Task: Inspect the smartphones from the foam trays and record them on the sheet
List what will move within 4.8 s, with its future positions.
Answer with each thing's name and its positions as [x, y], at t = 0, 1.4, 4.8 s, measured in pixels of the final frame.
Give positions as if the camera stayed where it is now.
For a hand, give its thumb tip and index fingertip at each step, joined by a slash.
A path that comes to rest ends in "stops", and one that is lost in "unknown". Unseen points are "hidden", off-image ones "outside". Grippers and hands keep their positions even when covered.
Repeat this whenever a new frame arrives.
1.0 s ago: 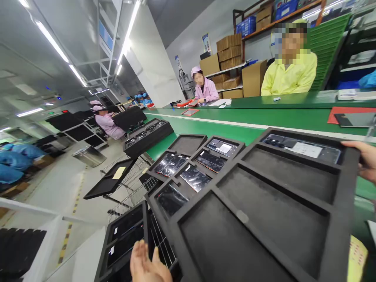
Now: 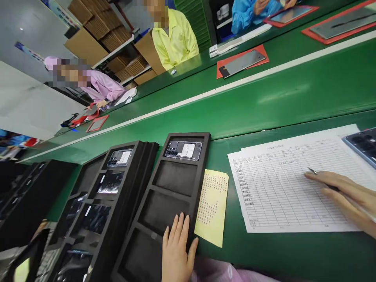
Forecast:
black foam tray: [164, 205] [167, 205] [181, 204]
clear pen with black grip: [335, 188] [296, 248] hidden
left hand: [188, 237]/[189, 216] [192, 232]/[187, 212] [175, 236]/[174, 214]
right hand: [319, 189]/[309, 177] [276, 217]/[271, 217] unknown

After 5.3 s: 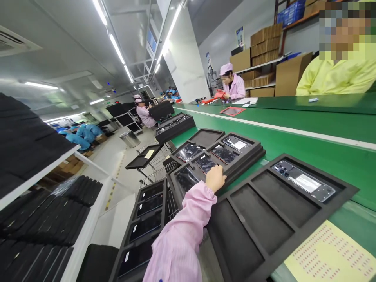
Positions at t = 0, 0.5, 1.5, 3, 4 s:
black foam tray: [213, 163] [216, 176] [219, 175] stops
blue phone with white label: [237, 143] [249, 161] [253, 157] [338, 226] outside
orange smartphone: [223, 154] [228, 171] stops
orange smartphone: [206, 164] [205, 177] stops
dark blue smartphone: [186, 180] [181, 191] stops
clear pen with black grip: hidden [336, 221] [269, 168] outside hidden
left hand: [225, 177]/[222, 173] [216, 199]/[217, 194] [222, 188]/[220, 181] outside/[366, 278] unknown

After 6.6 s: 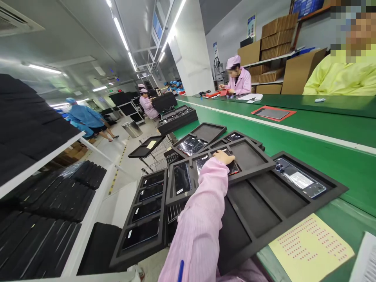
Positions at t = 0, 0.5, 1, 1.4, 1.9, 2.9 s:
orange smartphone: [229, 163] [228, 182] [257, 194] [270, 200] [287, 244] [280, 233]
clear pen with black grip: hidden hidden [316, 231] [336, 263] [320, 269] [291, 266]
left hand: [232, 152]/[225, 151] [223, 166]/[251, 176] [248, 172]/[257, 179] [281, 214]/[251, 184] [289, 262]/[303, 232] [289, 244]/[266, 206]

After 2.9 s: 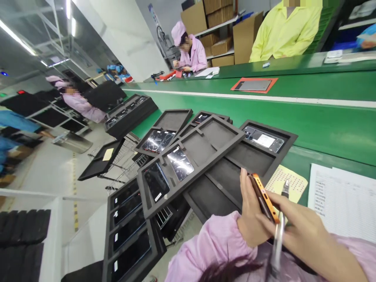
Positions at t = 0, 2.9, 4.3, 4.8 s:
orange smartphone: [263, 200] [245, 160] [241, 159] [241, 159]
orange smartphone: [180, 163] [207, 187] hidden hidden
clear pen with black grip: [280, 231] [260, 165] hidden hidden
left hand: [270, 203]/[246, 179] [194, 181]/[195, 190] [152, 181]/[154, 177] [153, 169]/[150, 173]
right hand: [262, 210]/[259, 191] [250, 154]/[255, 156] unknown

